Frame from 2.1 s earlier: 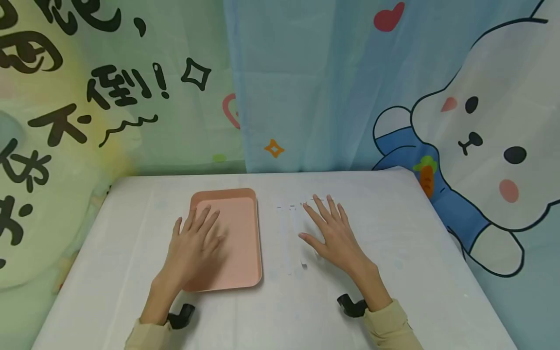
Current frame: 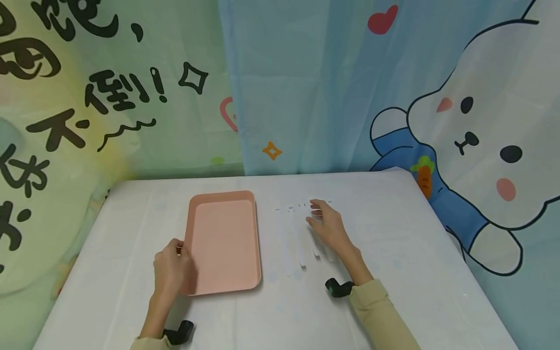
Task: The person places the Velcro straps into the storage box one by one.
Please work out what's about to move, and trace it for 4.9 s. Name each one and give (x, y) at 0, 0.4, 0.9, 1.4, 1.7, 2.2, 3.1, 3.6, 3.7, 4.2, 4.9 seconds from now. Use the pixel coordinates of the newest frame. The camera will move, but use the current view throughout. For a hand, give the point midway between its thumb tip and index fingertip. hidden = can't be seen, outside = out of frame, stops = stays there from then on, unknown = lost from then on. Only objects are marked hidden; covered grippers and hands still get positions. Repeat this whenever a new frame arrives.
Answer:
white Velcro strap: (311, 233) (311, 233) (311, 233) (310, 230) (310, 230) (309, 229) (306, 232) (291, 234) (287, 234) (269, 235) (245, 241)
right hand: (319, 208) (319, 205) (317, 201) (315, 198) (314, 199) (314, 198) (312, 194) (301, 194) (298, 195) (283, 197) (260, 200)

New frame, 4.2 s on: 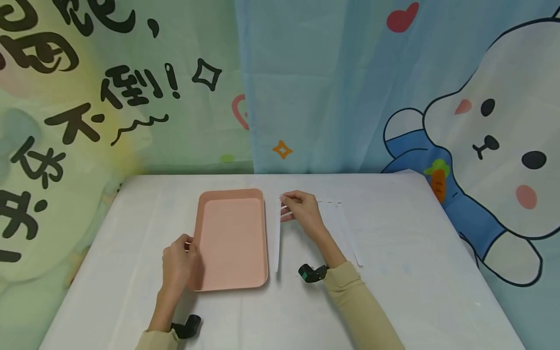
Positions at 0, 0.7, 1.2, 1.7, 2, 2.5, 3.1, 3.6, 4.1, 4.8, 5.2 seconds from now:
white Velcro strap: (277, 234) (253, 239) (235, 243) (220, 245) (213, 247) (203, 249) stops
right hand: (292, 196) (269, 199) (250, 202) (237, 204) (229, 207) (221, 211) (221, 216) (231, 212) (252, 210) (287, 205) (306, 204)

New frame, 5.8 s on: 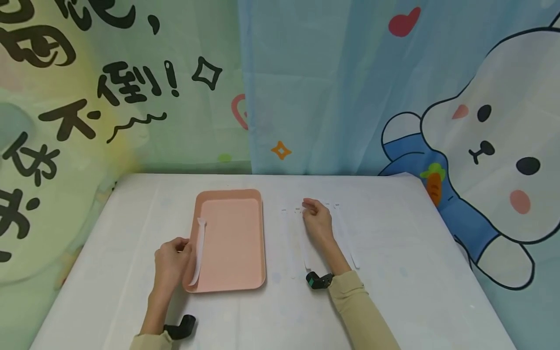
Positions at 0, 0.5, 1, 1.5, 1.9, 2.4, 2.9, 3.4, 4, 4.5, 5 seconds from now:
white Velcro strap: (303, 239) (302, 238) (302, 238) (299, 238) (295, 239) (277, 237) (263, 236) (254, 238) (242, 242) (235, 243) (229, 245)
right hand: (315, 204) (311, 207) (309, 201) (305, 198) (302, 196) (289, 195) (278, 194) (269, 196) (258, 199) (251, 202) (244, 204)

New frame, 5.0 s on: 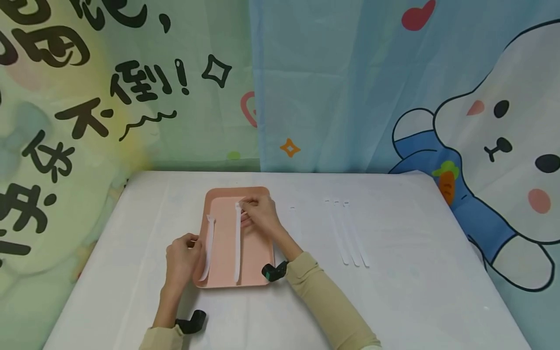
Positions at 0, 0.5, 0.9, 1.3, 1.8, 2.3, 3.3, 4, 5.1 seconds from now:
white Velcro strap: (238, 242) (233, 244) (226, 245) (222, 246) stops
right hand: (253, 202) (247, 205) (241, 206) (237, 209) (238, 211) (244, 210) (276, 203) (303, 203) (305, 206)

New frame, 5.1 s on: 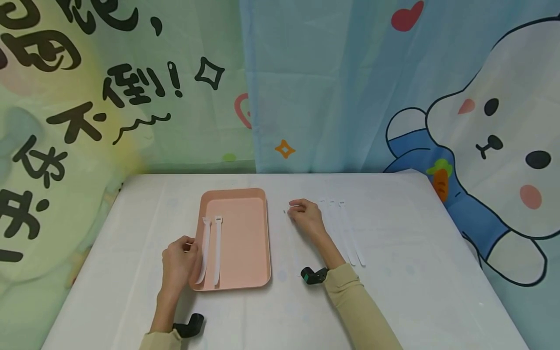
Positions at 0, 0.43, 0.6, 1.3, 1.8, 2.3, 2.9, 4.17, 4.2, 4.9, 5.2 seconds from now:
white Velcro strap: (291, 242) (291, 241) (291, 241) (289, 239) (287, 237) (273, 234) (266, 233) (237, 242) (236, 241) (232, 248) (231, 249)
right hand: (301, 206) (298, 207) (298, 206) (296, 202) (294, 199) (288, 196) (277, 194) (250, 204) (250, 205) (246, 212) (248, 212)

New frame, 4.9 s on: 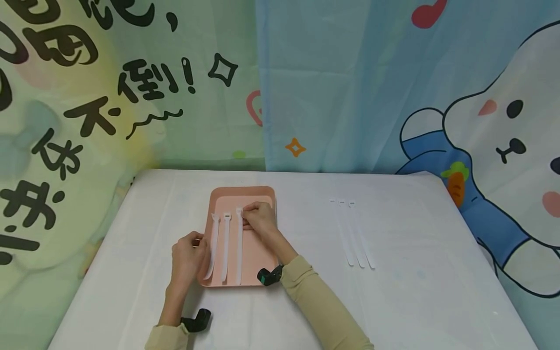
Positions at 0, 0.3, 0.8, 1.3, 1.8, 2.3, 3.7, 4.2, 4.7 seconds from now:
right hand: (254, 210) (257, 210) (262, 208) (281, 205) (312, 206) (339, 206) (365, 203) (368, 198) (370, 194)

